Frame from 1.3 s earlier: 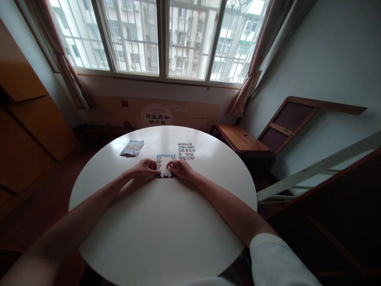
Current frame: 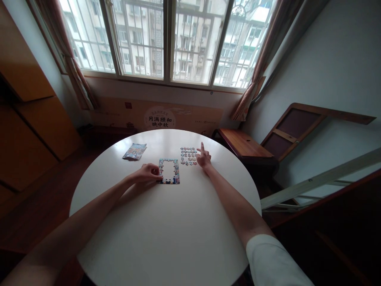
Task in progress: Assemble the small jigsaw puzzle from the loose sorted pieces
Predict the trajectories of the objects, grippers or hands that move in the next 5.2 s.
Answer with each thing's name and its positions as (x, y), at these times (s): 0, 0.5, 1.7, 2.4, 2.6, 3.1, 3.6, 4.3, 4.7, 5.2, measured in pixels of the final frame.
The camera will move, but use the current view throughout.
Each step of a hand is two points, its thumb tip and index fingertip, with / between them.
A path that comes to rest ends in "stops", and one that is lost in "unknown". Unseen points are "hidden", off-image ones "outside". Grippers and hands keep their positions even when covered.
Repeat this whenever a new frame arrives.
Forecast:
small teal jigsaw piece: (199, 150) (202, 154) (206, 157) (206, 156) (203, 153) (168, 172) (169, 177) stops
right hand: (199, 155)/(202, 143) (203, 156)/(205, 146) (205, 157)/(205, 156) (203, 156)/(203, 154) (202, 153)/(201, 151) (168, 170)/(166, 169) (169, 175)/(168, 174) (168, 177)/(168, 176) stops

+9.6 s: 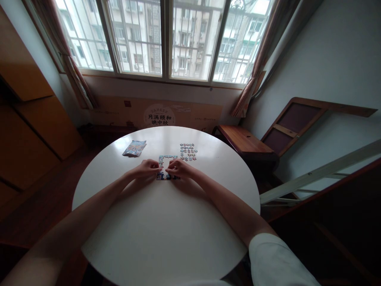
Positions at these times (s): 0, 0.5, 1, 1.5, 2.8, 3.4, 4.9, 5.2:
right hand: (166, 170)/(170, 175) (167, 171)/(169, 175) (167, 171)/(169, 175) (167, 171)/(170, 175) (191, 152)/(189, 152) (193, 142)/(190, 142) (184, 149)/(187, 147) (184, 149)/(187, 147)

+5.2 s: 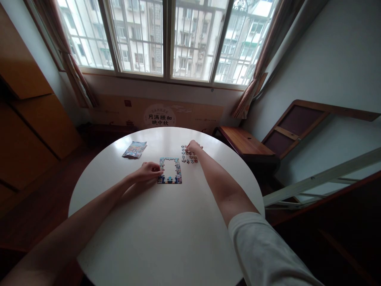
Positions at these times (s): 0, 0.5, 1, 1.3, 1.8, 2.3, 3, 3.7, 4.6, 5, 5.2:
small multicolored jigsaw piece: (187, 149) (187, 150) (187, 149) (187, 149) (187, 149) (186, 147) (184, 145) (170, 167) stops
left hand: (164, 172)/(157, 176) (164, 172)/(156, 176) (164, 172)/(157, 176) (164, 172)/(157, 176) (164, 172)/(158, 175) (165, 171)/(157, 175) (164, 172)/(157, 175) (164, 172)/(157, 175) (166, 169)/(167, 165) stops
right hand: (185, 151)/(188, 149) (185, 152)/(189, 147) (185, 151)/(189, 147) (185, 151)/(190, 147) (186, 150)/(189, 147) (187, 148)/(187, 146) (185, 144)/(183, 145) (169, 167)/(169, 165) (171, 165)/(170, 164) (170, 167)/(169, 166) (169, 168)/(168, 167)

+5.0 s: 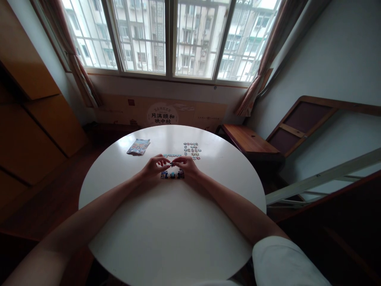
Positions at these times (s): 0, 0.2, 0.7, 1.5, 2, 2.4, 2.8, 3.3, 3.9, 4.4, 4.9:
small multicolored jigsaw piece: (172, 164) (171, 165) (168, 163) (168, 162) (169, 165) (170, 165) (171, 165) (172, 165) (169, 171) stops
left hand: (170, 166)/(170, 163) (170, 166)/(170, 163) (168, 164)/(167, 163) (168, 164)/(167, 162) (168, 164)/(167, 165) (168, 167)/(172, 163) (169, 167)/(172, 161) (169, 166)/(171, 164) (166, 176)/(156, 173) stops
right hand: (173, 163)/(172, 162) (172, 164)/(171, 163) (173, 163)/(171, 161) (173, 165)/(168, 161) (173, 165)/(170, 165) (172, 167)/(172, 166) (172, 166)/(173, 164) (173, 163)/(173, 162) (172, 169)/(168, 169) (170, 171)/(166, 171) (173, 168)/(167, 170)

